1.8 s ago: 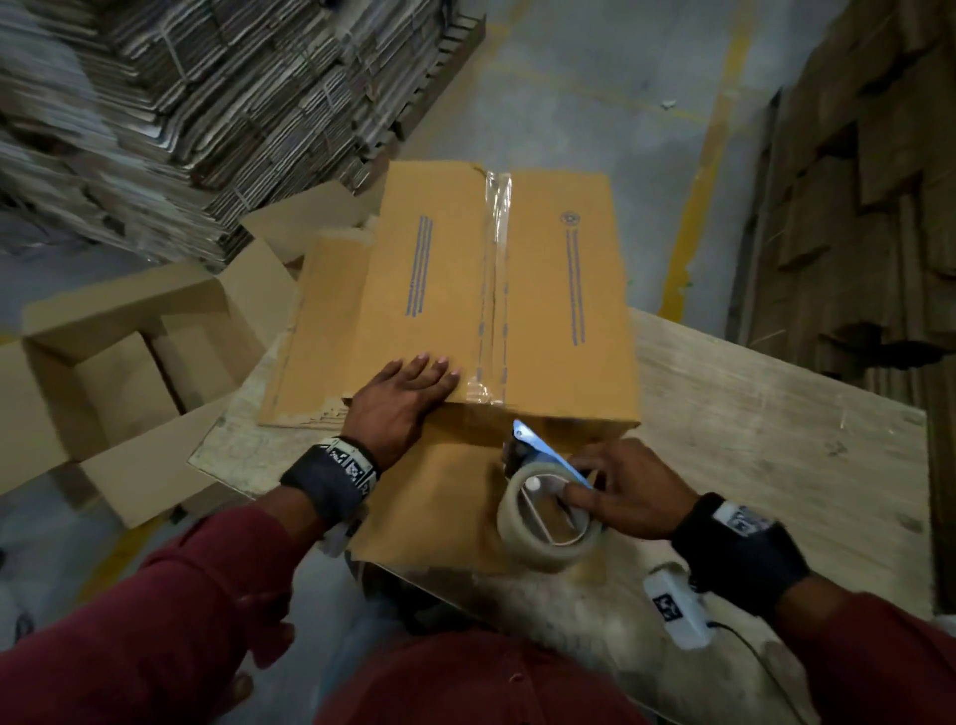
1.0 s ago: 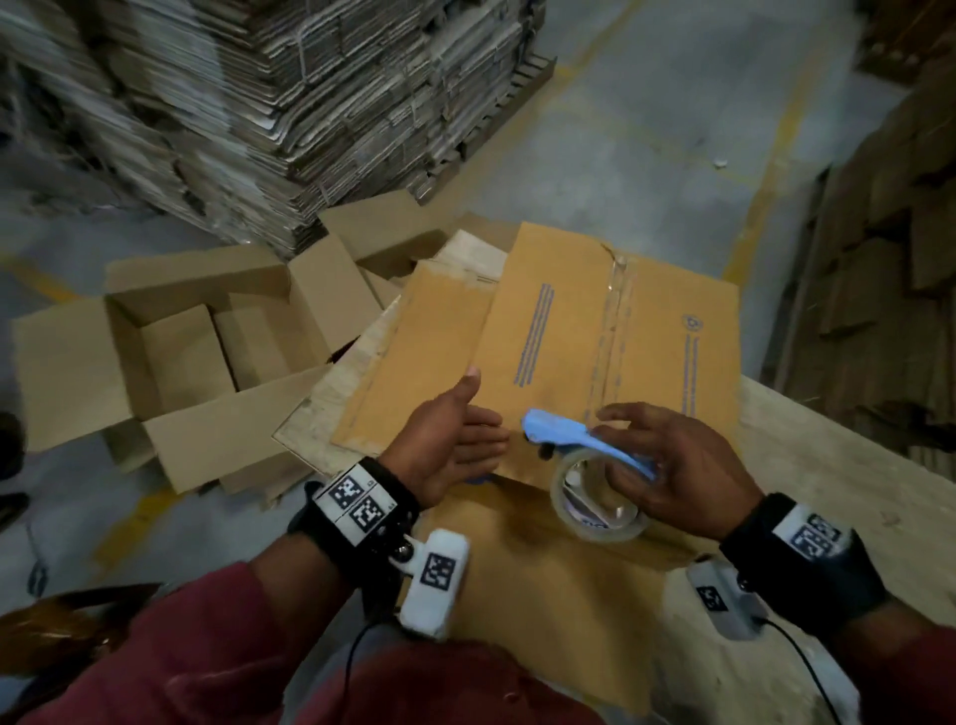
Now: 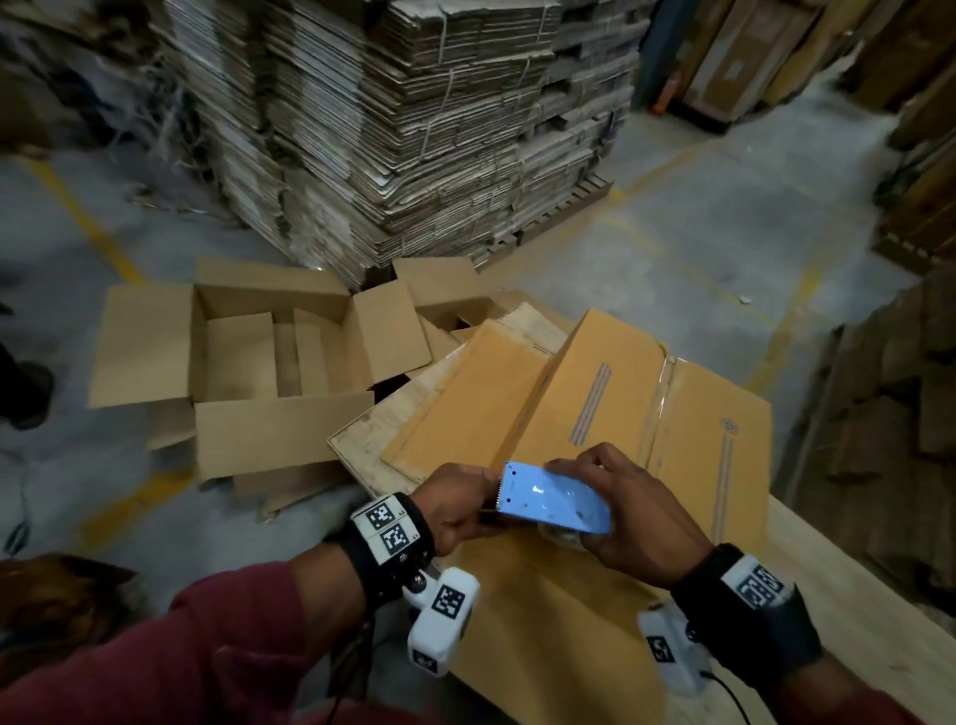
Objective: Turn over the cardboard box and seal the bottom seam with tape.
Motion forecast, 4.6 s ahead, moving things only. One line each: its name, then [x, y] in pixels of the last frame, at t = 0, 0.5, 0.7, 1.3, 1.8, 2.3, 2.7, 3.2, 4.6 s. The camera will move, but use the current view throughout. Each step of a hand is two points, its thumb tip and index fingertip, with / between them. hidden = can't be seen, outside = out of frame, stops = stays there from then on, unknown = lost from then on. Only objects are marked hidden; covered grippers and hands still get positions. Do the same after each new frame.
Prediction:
blue tape dispenser with clear tape roll: [556, 505] [560, 501] [572, 511] [574, 511] [572, 516] [635, 541] [649, 555] [629, 547] [627, 541]
left hand: [509, 496]/[522, 495] [482, 452]/[479, 457] [490, 467]/[491, 473] [496, 461]/[482, 467] [489, 463]/[478, 472] [460, 445]/[448, 454] [490, 470]/[467, 463] [485, 475]/[462, 469] [464, 509]/[467, 513]
right hand: [553, 531]/[546, 462] [569, 529]/[550, 456] [582, 534]/[554, 480] [585, 542]/[557, 487] [591, 549]/[556, 491] [645, 568]/[609, 517] [660, 575]/[623, 533] [644, 567]/[607, 528] [654, 568]/[609, 533]

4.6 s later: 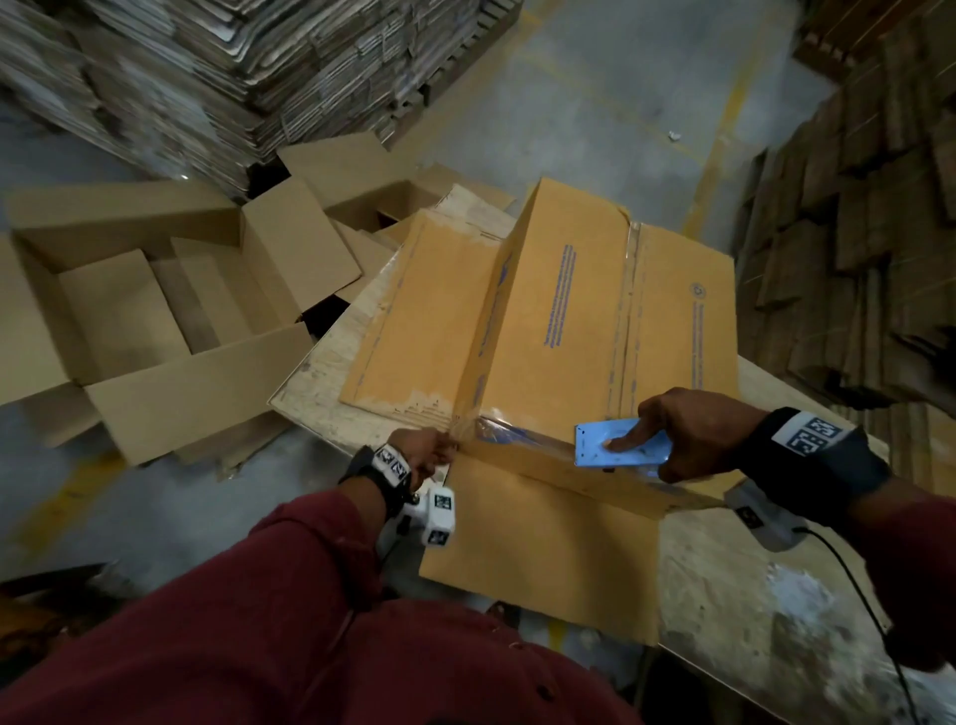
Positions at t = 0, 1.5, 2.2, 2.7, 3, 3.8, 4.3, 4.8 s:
yellow-brown cardboard box: [586, 362] [608, 354] [621, 361] [621, 360] [623, 360] [622, 368] [647, 365] [676, 388]
blue tape dispenser with clear tape roll: [621, 447] [662, 460] [704, 475] [729, 480] [750, 490] [857, 530] [749, 509] [725, 498]
left hand: [443, 443]/[449, 449] [550, 507]/[572, 422] [586, 513]/[589, 424] [658, 512]/[689, 453] [656, 515]/[692, 455] [655, 517]/[686, 454] [673, 530]/[693, 457] [740, 540]/[752, 489]
right hand: [652, 468]/[602, 442] [743, 499]/[685, 462] [782, 511]/[730, 484] [817, 518]/[764, 485] [843, 536]/[785, 497] [953, 583]/[881, 540] [827, 549]/[789, 522] [815, 519]/[779, 507]

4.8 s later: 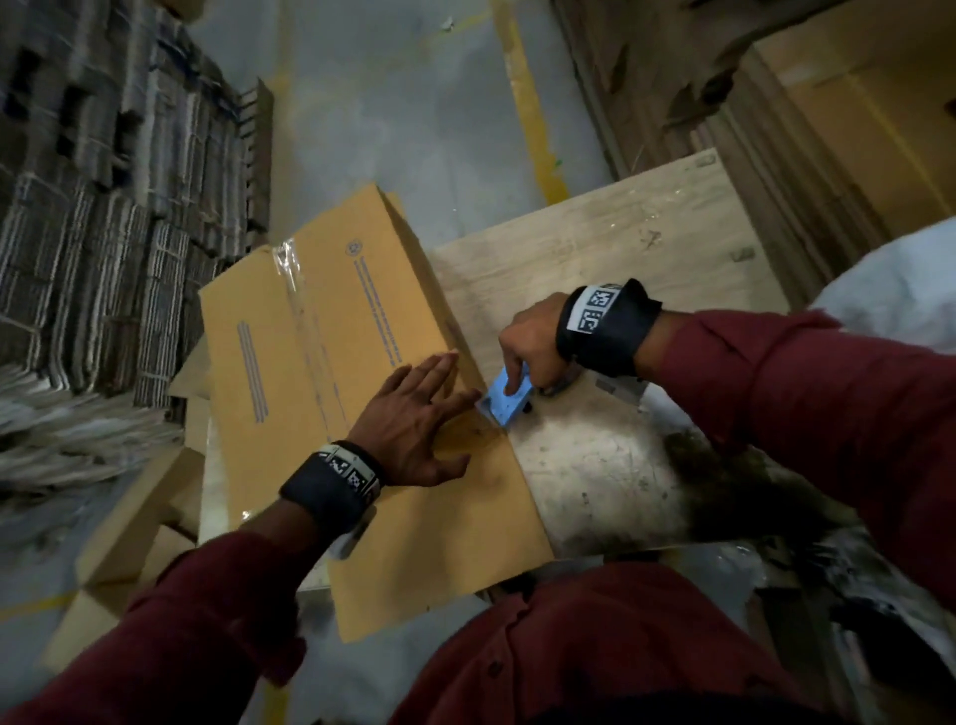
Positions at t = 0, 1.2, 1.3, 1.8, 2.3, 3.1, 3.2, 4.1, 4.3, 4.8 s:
yellow-brown cardboard box: [336, 381] [333, 383] [316, 390] [318, 404] [315, 417] [321, 409] [321, 410] [321, 412] [316, 414] [306, 416]
blue tape dispenser with clear tape roll: [512, 393] [568, 367] stops
left hand: [465, 459]/[474, 391] [435, 383]/[464, 370] [438, 396]/[462, 375] [417, 409]/[453, 395] [415, 414]/[454, 391] [417, 413]/[454, 393] [418, 412]/[454, 392] [417, 419]/[451, 392] [414, 428]/[448, 392] [355, 451]/[372, 433]
right hand: [538, 368]/[516, 381] [536, 419]/[503, 386] [520, 447]/[497, 397] [460, 466]/[481, 411] [415, 460]/[463, 419] [472, 413]/[481, 406] [466, 419]/[481, 408] [433, 423]/[473, 400] [421, 436]/[480, 394] [385, 448]/[419, 393]

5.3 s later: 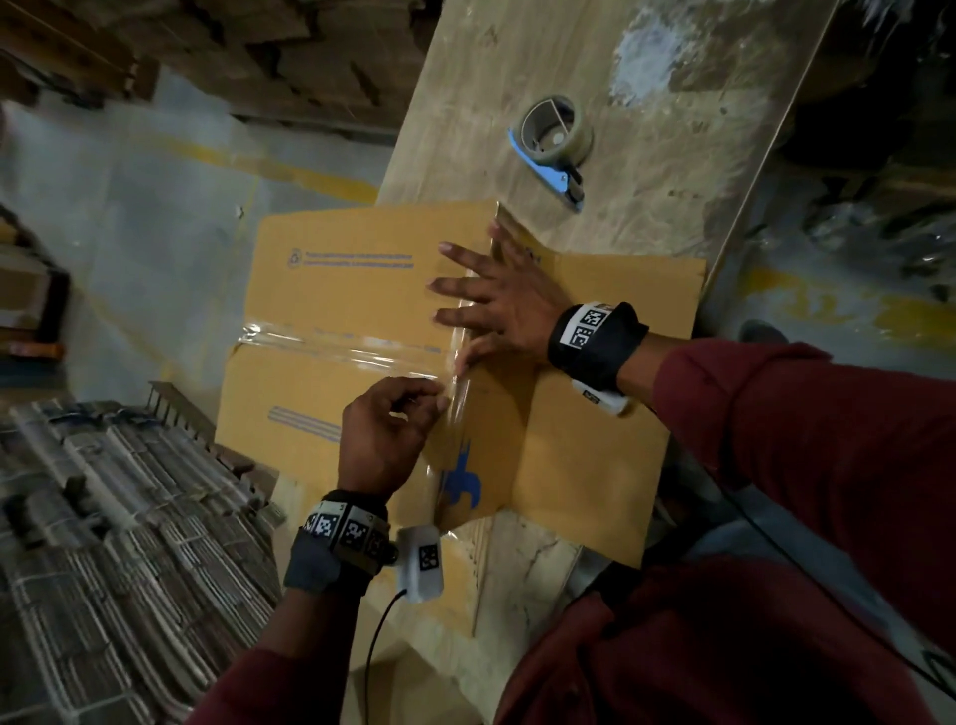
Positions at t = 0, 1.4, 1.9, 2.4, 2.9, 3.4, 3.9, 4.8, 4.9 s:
yellow-brown cardboard box: [388, 366] [378, 360] [374, 357] [377, 353] [366, 360] [367, 364] [341, 371] [323, 397] [324, 407]
left hand: [440, 399]/[439, 392] [421, 541]/[398, 464] [433, 523]/[398, 461] [445, 513]/[396, 458] [443, 532]/[391, 463] [442, 516]/[370, 473] [440, 519]/[376, 472] [357, 552]/[350, 522] [348, 562]/[328, 539]
right hand: [454, 360]/[434, 318] [430, 470]/[395, 384] [416, 514]/[383, 422] [456, 516]/[396, 427] [457, 515]/[404, 432] [459, 514]/[404, 433] [421, 514]/[399, 434] [440, 373]/[426, 327] [454, 386]/[445, 351]

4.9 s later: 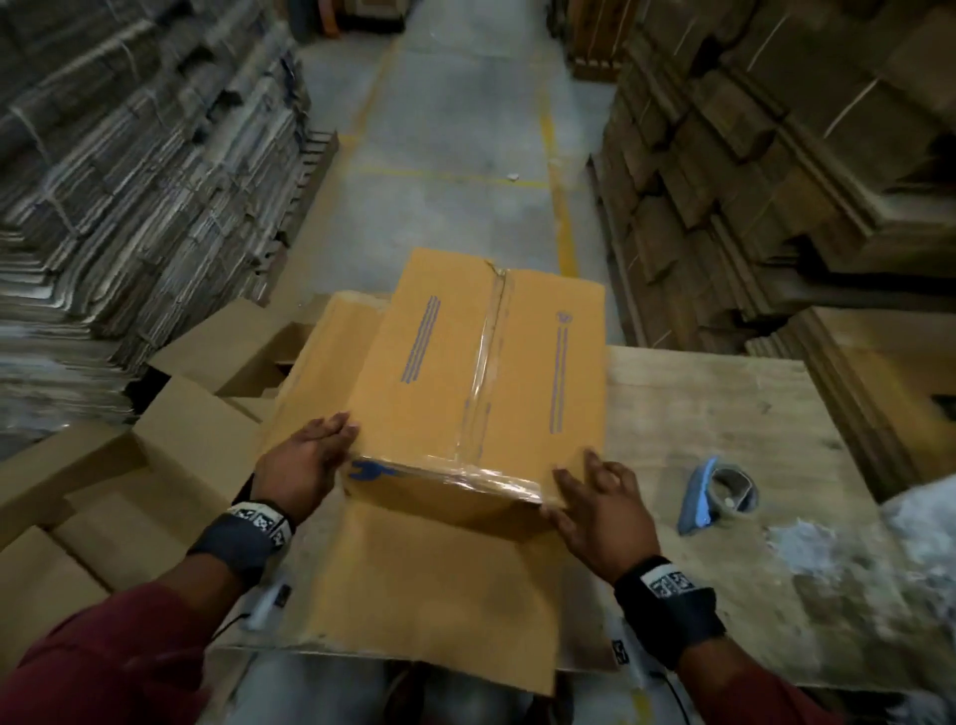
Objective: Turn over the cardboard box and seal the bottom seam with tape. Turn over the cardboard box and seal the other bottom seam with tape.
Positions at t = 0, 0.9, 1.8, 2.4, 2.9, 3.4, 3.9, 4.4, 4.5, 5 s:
yellow-brown cardboard box: [478, 396] [393, 415] [394, 399] [370, 426] [361, 402] [391, 397] [466, 406] [459, 416] [450, 415] [517, 437]
blue tape dispenser with clear tape roll: [717, 492] [717, 492] [717, 492] [717, 492] [717, 492] [717, 492] [717, 492] [708, 503] [709, 504] [755, 561]
left hand: [344, 455]/[354, 427] [481, 510]/[441, 472] [396, 519]/[379, 516] [441, 561]/[403, 505] [355, 536]/[355, 479] [311, 514]/[323, 466] [459, 514]/[450, 463] [576, 495]/[574, 457] [568, 497]/[577, 460] [644, 540]/[639, 506]
right hand: [547, 513]/[557, 483] [504, 423]/[502, 409] [487, 543]/[480, 487] [485, 395]/[489, 359] [490, 397]/[507, 398] [475, 418]/[497, 385] [560, 489]/[577, 435] [729, 493]/[699, 469] [729, 501]/[698, 475] [773, 553]/[776, 534]

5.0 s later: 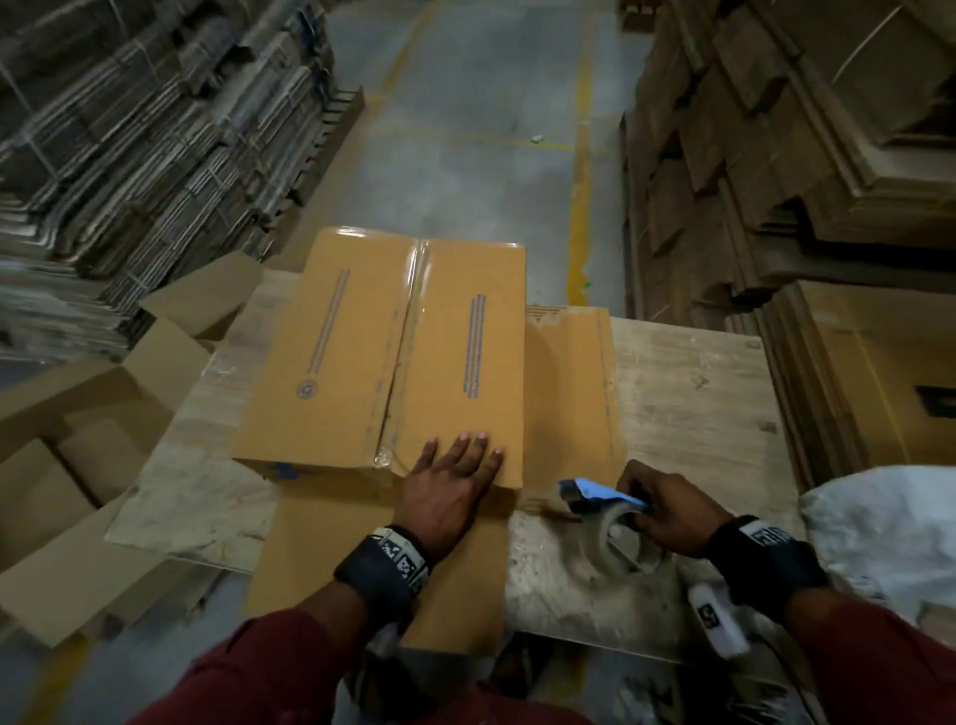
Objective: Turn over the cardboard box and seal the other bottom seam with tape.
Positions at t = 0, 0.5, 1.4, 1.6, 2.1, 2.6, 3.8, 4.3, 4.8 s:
yellow-brown cardboard box: [406, 386] [409, 363] stops
blue tape dispenser with clear tape roll: [612, 526] [410, 457] [152, 476] [137, 482] [190, 469] [222, 467] [306, 463] [301, 462] [300, 457]
left hand: [476, 488]/[493, 458] [332, 411]/[380, 452] [174, 448]/[175, 463] [184, 449]/[188, 461] [195, 432]/[188, 449] [204, 435]/[196, 454] [216, 428]/[193, 444] [236, 432]/[221, 454] [238, 428]/[257, 473]
right hand: [623, 519]/[626, 500] [422, 492]/[424, 429] [191, 508]/[150, 447] [160, 515]/[162, 459] [212, 500]/[204, 451] [261, 494]/[230, 447] [339, 485]/[312, 451] [332, 478]/[304, 452] [323, 475]/[302, 452]

